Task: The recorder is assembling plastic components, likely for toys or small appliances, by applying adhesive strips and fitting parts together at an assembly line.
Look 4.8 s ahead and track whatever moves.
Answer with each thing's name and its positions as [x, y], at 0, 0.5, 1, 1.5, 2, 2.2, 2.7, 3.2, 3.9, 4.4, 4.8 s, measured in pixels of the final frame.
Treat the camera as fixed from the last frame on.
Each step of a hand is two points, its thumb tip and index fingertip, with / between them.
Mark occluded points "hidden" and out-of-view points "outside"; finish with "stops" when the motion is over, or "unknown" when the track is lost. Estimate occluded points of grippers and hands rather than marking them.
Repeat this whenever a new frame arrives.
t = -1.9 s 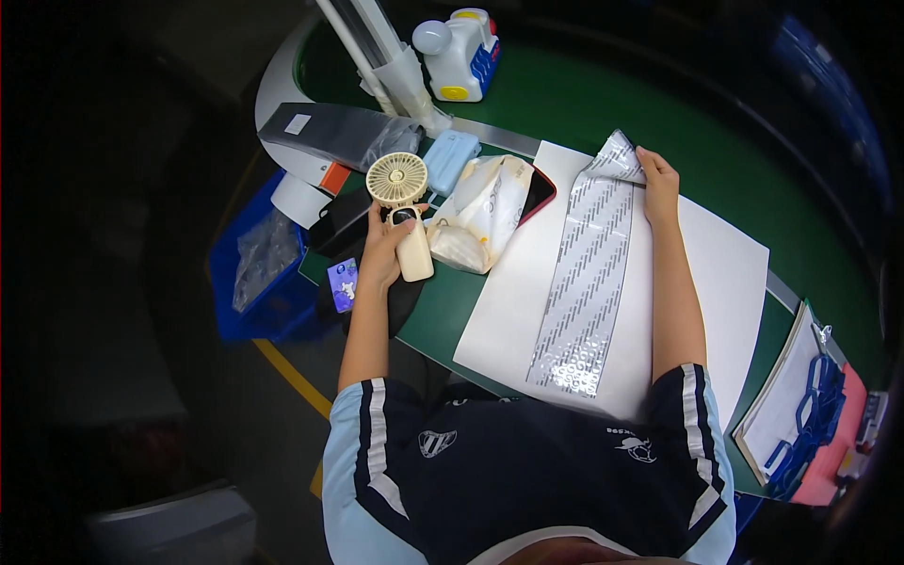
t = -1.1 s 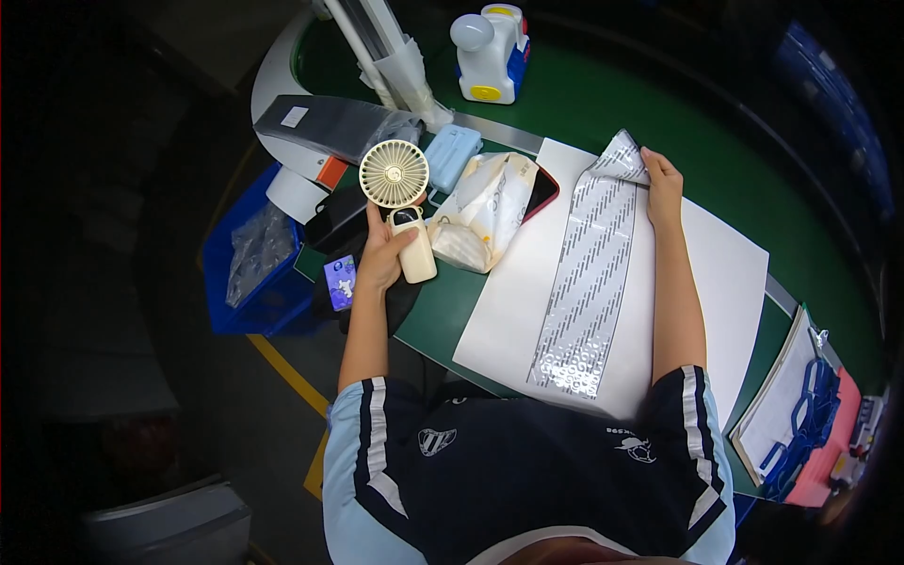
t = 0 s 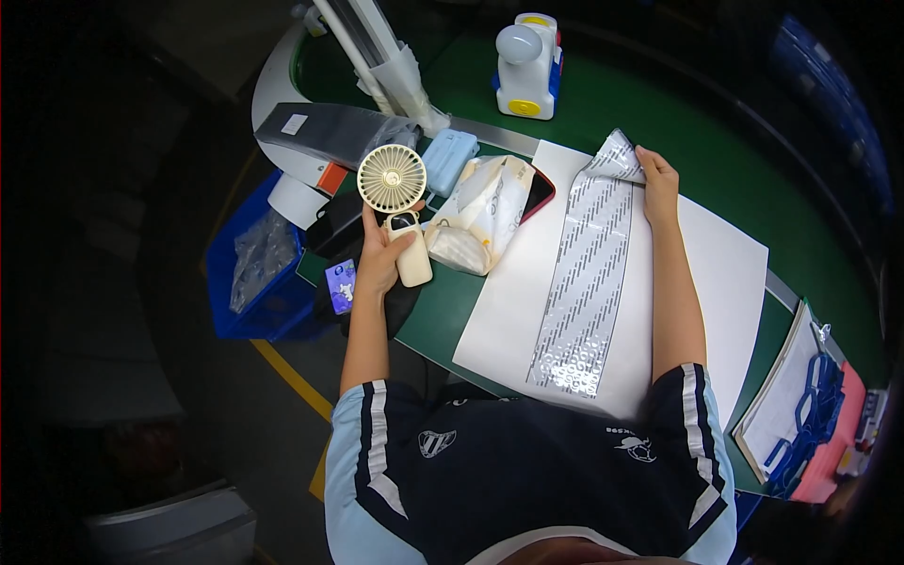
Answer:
cream handheld fan: [394, 195] [392, 191] [393, 176] [406, 154] [433, 154] [427, 164] [387, 193] [389, 215] [392, 219] [383, 231] [383, 231]
sheet of black adhesive pads: [588, 275] [588, 275] [587, 276] [587, 277] [587, 275] [587, 275] [588, 273] [591, 271] [608, 252] [548, 381] [576, 342]
left hand: [415, 235]/[379, 188] [411, 233]/[374, 185] [408, 220]/[364, 167] [405, 184]/[385, 137] [431, 163]/[412, 152] [421, 173]/[405, 153] [373, 202]/[368, 179] [375, 218]/[369, 204] [393, 234]/[358, 210] [428, 426]/[444, 289] [492, 330]/[490, 307]
right hand: [639, 149]/[633, 148] [640, 150]/[633, 148] [638, 149]/[633, 148] [639, 149]/[634, 148] [639, 149]/[633, 148] [639, 150]/[631, 151] [640, 149]/[634, 149] [643, 147]/[638, 148] [730, 181]/[717, 166] [526, 364]/[536, 331] [592, 308]/[586, 303]

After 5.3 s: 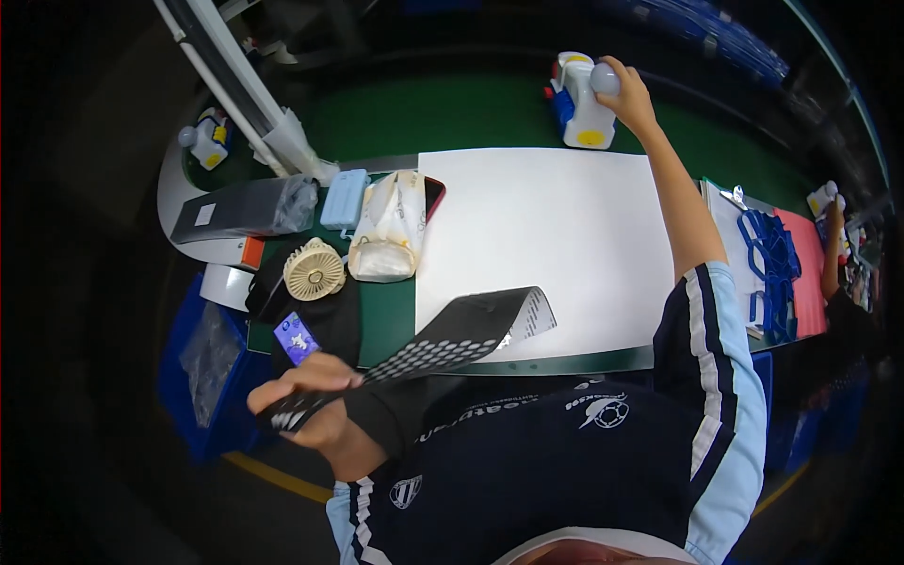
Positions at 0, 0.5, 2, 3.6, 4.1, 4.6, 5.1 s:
sheet of black adhesive pads: [452, 336] [384, 495] [543, 349] [547, 351] stops
white and blue toy train: [582, 102] [576, 241] [545, 247] stops
left hand: [284, 416]/[284, 382] [234, 556]/[220, 531] [517, 334]/[529, 323] [524, 337]/[537, 329] [525, 339]/[537, 330] [528, 339]/[539, 329] [515, 338]/[533, 329]
right hand: [599, 94]/[603, 59] [543, 136]/[551, 104] [569, 349]/[573, 334] [583, 307]/[583, 303] [584, 307]/[585, 301] [584, 306]/[598, 295] [569, 342]/[575, 317]

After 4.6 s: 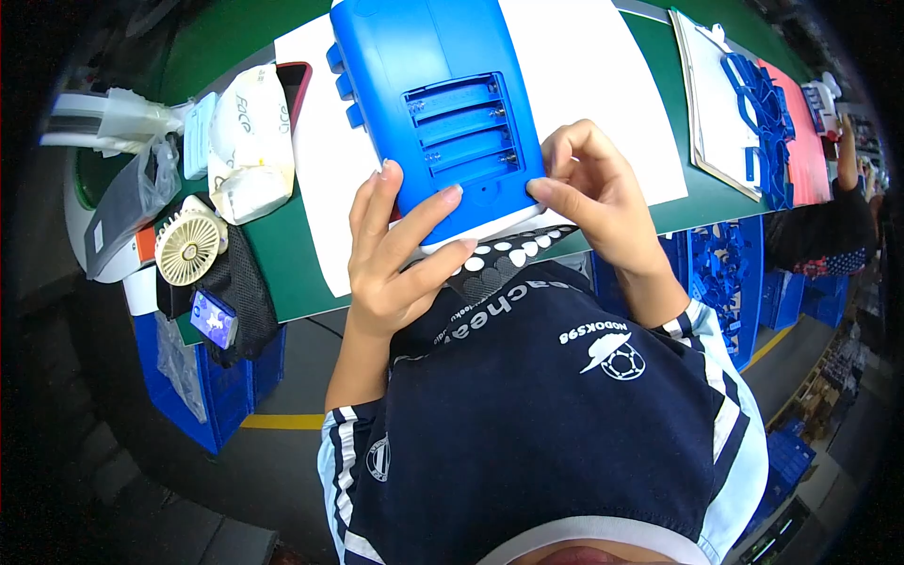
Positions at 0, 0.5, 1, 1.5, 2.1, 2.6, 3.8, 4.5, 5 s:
sheet of black adhesive pads: [492, 264] [488, 262] [479, 273] hidden hidden [497, 264] [473, 272] [497, 256] [501, 255]
right hand: [535, 191]/[556, 171] [518, 260]/[520, 221] [512, 296]/[515, 277] [543, 32]/[539, 19] outside outside [497, 295]/[496, 268] [349, 5]/[366, 9] outside/[360, 2]

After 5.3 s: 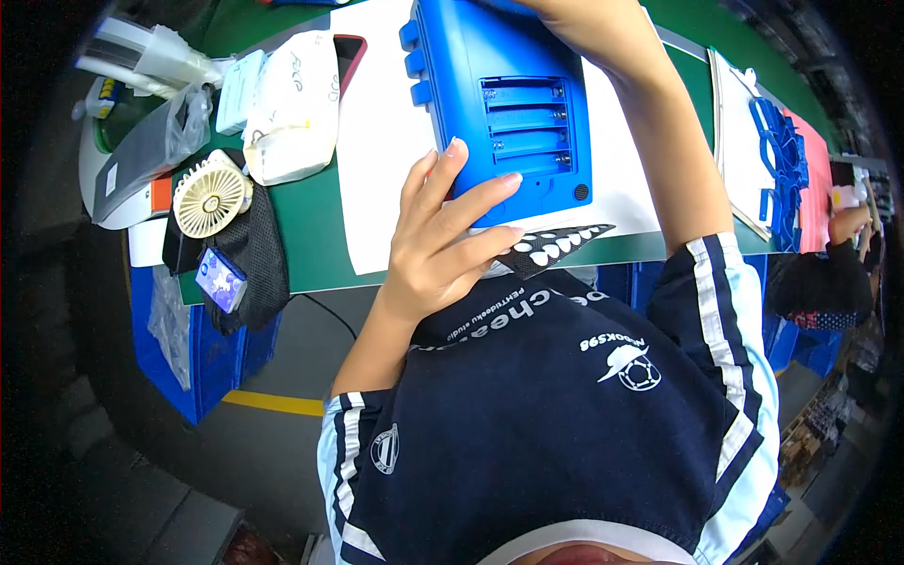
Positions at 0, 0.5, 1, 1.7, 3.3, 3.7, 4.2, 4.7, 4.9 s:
sheet of black adhesive pads: [545, 249] [551, 249] [534, 261] [546, 249] [464, 273] [175, 273] [433, 154] [451, 155] [442, 161]
white and blue toy train: [503, 105] [509, 105] [507, 99] [519, 99] [437, 100] outside outside stops
left hand: [496, 240]/[513, 230] [502, 242]/[515, 231] [495, 235]/[514, 225] [517, 237]/[537, 220] [417, 279]/[427, 259] [106, 282]/[94, 268] outside [437, 169]/[388, 120] [438, 169]/[413, 147]
right hand: outside [481, 5]/outside [543, 283]/[542, 253] [553, 199]/[550, 191] [531, 166]/[456, 155] outside unknown

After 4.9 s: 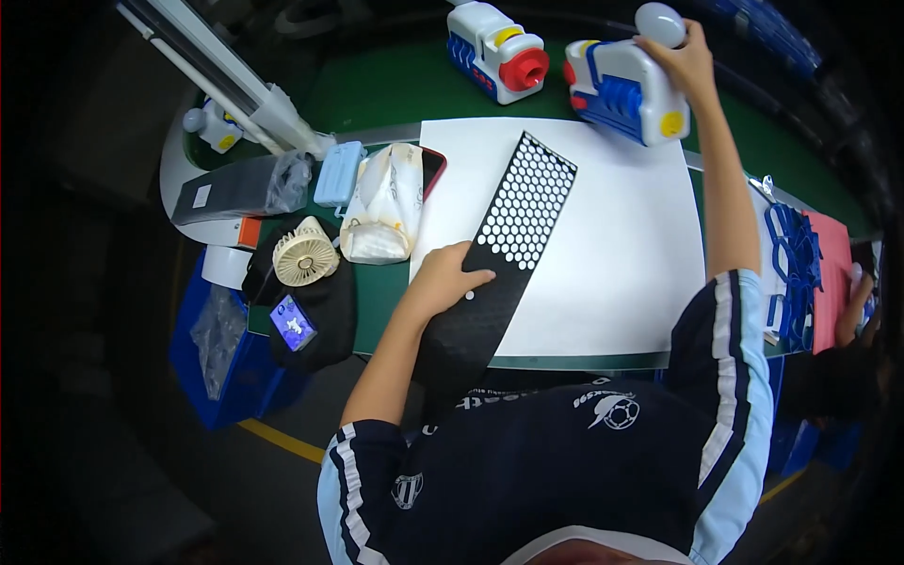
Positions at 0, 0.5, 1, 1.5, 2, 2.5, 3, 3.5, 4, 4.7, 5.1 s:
sheet of black adhesive pads: [497, 273] [480, 299] [550, 382] [590, 337] [535, 331] [504, 335] [494, 311] [497, 303] [502, 313] [482, 330] [517, 365]
white and blue toy train: [627, 90] [657, 248] [586, 242] [560, 229] [532, 146] [481, 52] [549, 57] stops
white and blue toy train: [218, 126] [218, 126] [218, 126] [218, 126] [218, 126] [218, 126] [218, 126] [250, 104] [283, 106] [401, 65] [531, 226]
left hand: [494, 279]/[476, 257] [468, 353]/[438, 355] [526, 393]/[510, 329] [574, 354]/[568, 336] [521, 337]/[510, 325] [490, 315]/[475, 314] [481, 304]/[481, 295] [485, 298]/[482, 297] [480, 303]/[475, 300] [469, 317]/[474, 296] [493, 370]/[502, 351]
right hand: [638, 40]/[672, 23] [596, 148]/[603, 110] [515, 206]/[504, 164] [524, 172]/[508, 152] [559, 84]/[543, 18] [477, 43]/[489, 4] [304, 61]/[270, 59] [277, 91]/[269, 84] [284, 93]/[270, 78] [408, 19]/outside [512, 105]/[532, 95]

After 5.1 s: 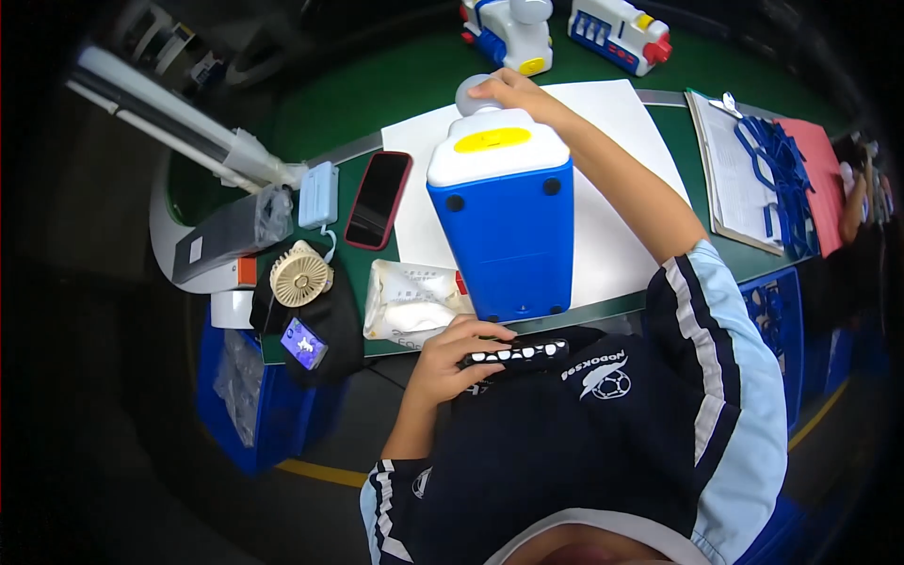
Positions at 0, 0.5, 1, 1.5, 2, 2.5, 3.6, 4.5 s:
sheet of black adhesive pads: [523, 359] [499, 331] [521, 349] [529, 349] [491, 355] [499, 381] [478, 370] [524, 344]
white and blue toy train: [503, 219] [419, 68] [404, 44] [455, 39] stops
white patterned tissue pack: [412, 304] [412, 304] [412, 304] [401, 290] [526, 139] [445, 142] [357, 192] [451, 157]
left hand: [499, 368]/[504, 348] [476, 334]/[474, 316] [504, 353]/[507, 335] [506, 353]/[510, 340] [471, 361]/[473, 343] [472, 387]/[477, 364] [459, 377]/[463, 360] [470, 328]/[479, 314]
right hand: [464, 97]/[486, 80] [380, 25]/outside [437, 49]/[404, 18] [449, 298]/[428, 256] [590, 169]/[590, 157] [486, 205]/[488, 176] [380, 179]/[383, 143] [691, 494]/[694, 493]

